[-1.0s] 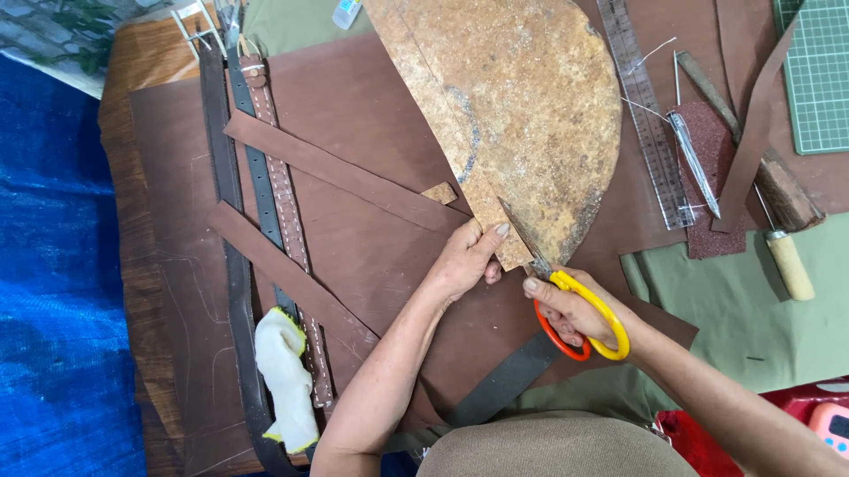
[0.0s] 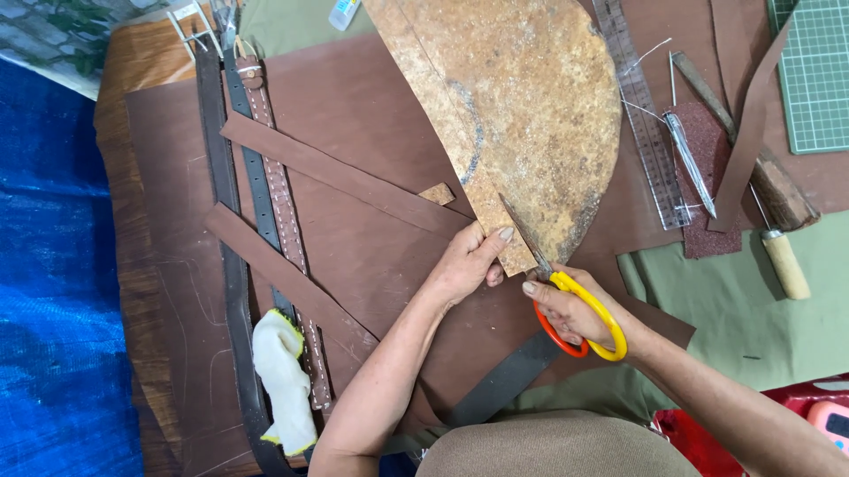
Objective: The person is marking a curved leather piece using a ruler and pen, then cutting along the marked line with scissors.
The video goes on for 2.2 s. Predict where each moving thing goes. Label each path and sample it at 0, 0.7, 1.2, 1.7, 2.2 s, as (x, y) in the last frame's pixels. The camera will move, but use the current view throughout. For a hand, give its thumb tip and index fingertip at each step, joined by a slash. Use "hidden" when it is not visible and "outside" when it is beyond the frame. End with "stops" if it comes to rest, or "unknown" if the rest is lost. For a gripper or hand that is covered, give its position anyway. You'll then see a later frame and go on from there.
left hand: (509, 231)/(512, 238) (508, 233)/(510, 239) (507, 232)/(512, 236) (509, 235)/(510, 241) (497, 219)/(501, 236)
right hand: (527, 285)/(528, 291) (526, 284)/(535, 274) (523, 281)/(526, 291) (524, 285)/(541, 306) (523, 285)/(542, 311)

